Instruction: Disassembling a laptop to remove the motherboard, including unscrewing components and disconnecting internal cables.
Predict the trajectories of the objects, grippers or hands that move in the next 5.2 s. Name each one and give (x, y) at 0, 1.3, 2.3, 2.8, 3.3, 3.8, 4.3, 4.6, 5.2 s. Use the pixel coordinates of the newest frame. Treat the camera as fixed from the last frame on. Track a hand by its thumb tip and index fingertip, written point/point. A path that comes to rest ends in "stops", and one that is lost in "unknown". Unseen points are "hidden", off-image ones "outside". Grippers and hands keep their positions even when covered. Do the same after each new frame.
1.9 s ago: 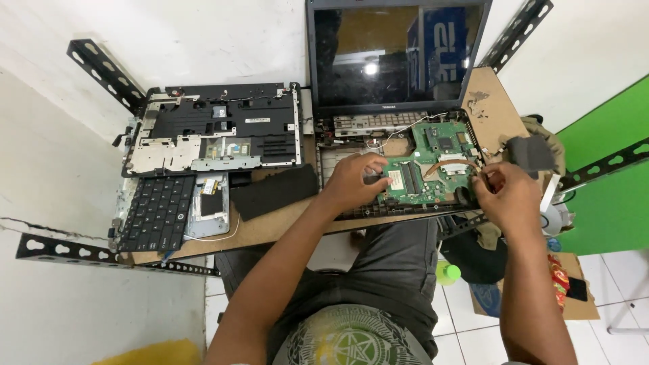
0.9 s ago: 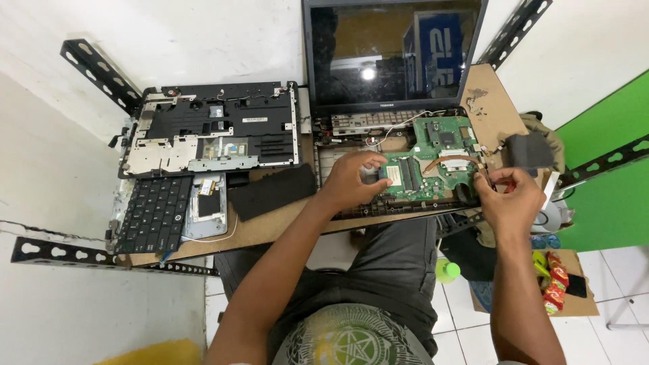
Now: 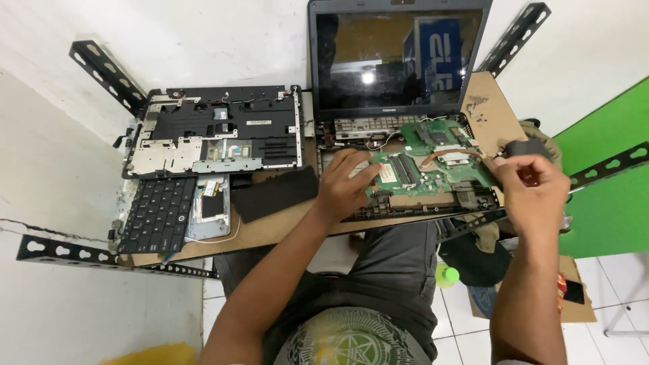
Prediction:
green laptop motherboard: (431, 162) (426, 150) (432, 164) stops
thin white antenna cable: (390, 135) (390, 135) (390, 135) (390, 135) (402, 125) (411, 110) (428, 132) (399, 130) (403, 127)
left hand: (370, 168)/(378, 168) (385, 139)/(359, 117) (376, 159)/(372, 152) (377, 161)/(373, 153) (377, 159)/(376, 152) (378, 158)/(377, 152) (374, 158)/(375, 153) (374, 160)/(374, 156) (379, 160)/(376, 154)
right hand: (501, 159)/(501, 166) (476, 102)/(477, 104) (469, 131)/(472, 118) (461, 128)/(461, 121) (423, 123)/(414, 122) (432, 109)/(431, 105) (426, 120)/(429, 118) (423, 130)/(430, 113) (472, 150)/(479, 149)

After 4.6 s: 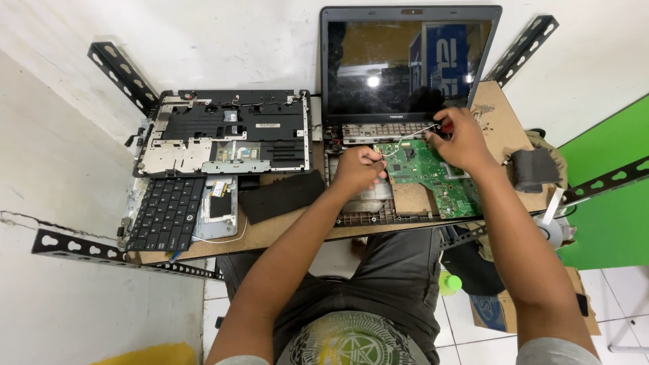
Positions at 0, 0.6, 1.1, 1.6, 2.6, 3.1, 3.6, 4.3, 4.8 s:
left hand: (381, 165)/(381, 160) (387, 164)/(383, 159) (389, 167)/(380, 156) (391, 169)/(383, 154) (390, 172)/(384, 165) (371, 157)/(382, 155) (349, 141)/(358, 141) (363, 148)/(371, 149) (372, 156)/(380, 160)
right hand: (431, 137)/(438, 120) (479, 157)/(486, 157) (492, 170)/(498, 176) (476, 178)/(489, 182) (488, 176)/(493, 172) (452, 169)/(447, 164) (370, 194)/(362, 186) (363, 203)/(359, 199) (427, 277)/(411, 271)

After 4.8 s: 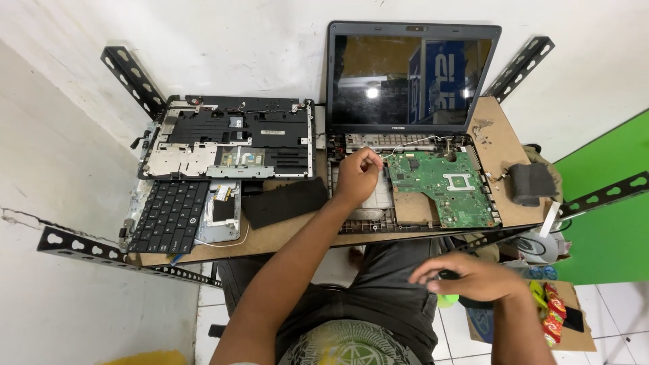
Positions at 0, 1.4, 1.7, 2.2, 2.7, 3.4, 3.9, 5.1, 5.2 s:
green laptop motherboard: (439, 182) (447, 189) (447, 188) (443, 185) (442, 186) (433, 183) (429, 185) (421, 188) (421, 187)
dark grey sponge: (531, 181) (543, 186) (528, 178) (506, 168) (467, 173) (446, 152) (444, 153) (433, 159) (433, 158)
left hand: (374, 166)/(382, 170) (397, 188)/(397, 182) (397, 188)/(396, 181) (400, 189)/(399, 181) (402, 192)/(400, 180) (400, 192)/(398, 181) (400, 192)/(397, 182) stops
right hand: (427, 286)/(411, 280) (520, 189)/(523, 179) (508, 183)/(525, 163) (500, 173)/(501, 162) (470, 184)/(463, 174) (451, 159)/(444, 144) (448, 160)/(443, 140) (445, 163)/(447, 160) (444, 162)/(446, 160)

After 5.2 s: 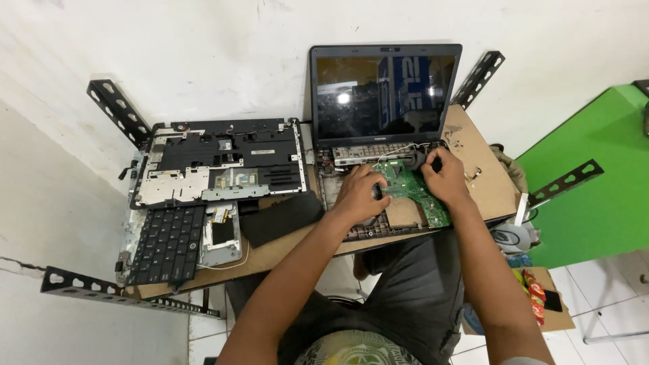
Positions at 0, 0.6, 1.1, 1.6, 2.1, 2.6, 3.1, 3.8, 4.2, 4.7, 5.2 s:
dark grey sponge: (419, 160) (420, 161) (422, 159) (420, 160) (425, 161) (427, 162) (426, 165) (423, 169) (428, 166) (425, 166) (432, 166)
left hand: (388, 196)/(383, 189) (388, 197)/(383, 188) (389, 195)/(383, 187) (389, 196)/(382, 186) (390, 196)/(383, 186) (390, 197)/(383, 184) (390, 198)/(390, 185) (391, 201)/(395, 187) (387, 196)/(395, 180) (389, 201)/(393, 175) (389, 201)/(392, 173)

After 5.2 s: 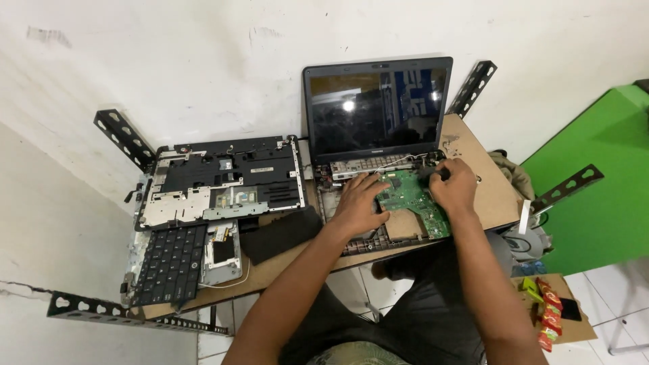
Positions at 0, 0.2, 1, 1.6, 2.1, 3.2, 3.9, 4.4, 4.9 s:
right hand: (436, 176)/(435, 171) (432, 177)/(429, 172) (431, 178)/(428, 172) (431, 180)/(426, 174) (429, 182)/(424, 176) (445, 178)/(442, 169) (442, 179)/(437, 169) (447, 182)/(440, 174) (448, 186)/(442, 175)

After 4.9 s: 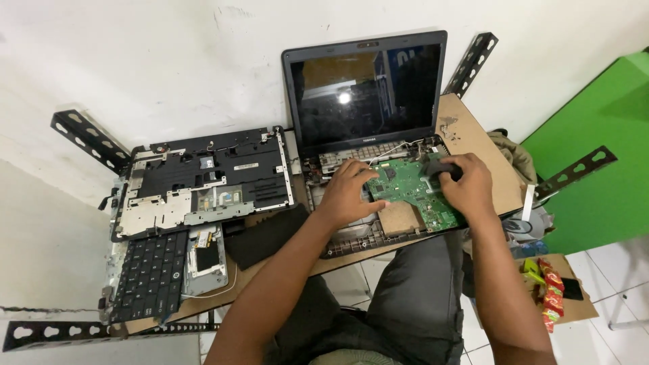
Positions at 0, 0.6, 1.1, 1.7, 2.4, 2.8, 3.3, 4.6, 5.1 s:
dark grey sponge: (438, 167) (429, 179) (425, 182) (436, 168) (433, 176) (438, 173) stops
right hand: (446, 175)/(440, 164) (433, 182)/(424, 175) (431, 185)/(421, 177) (440, 173)/(434, 166) (439, 180)/(433, 173) (445, 177)/(440, 168) (449, 178)/(442, 168) (442, 180)/(434, 171) (449, 177)/(441, 168)

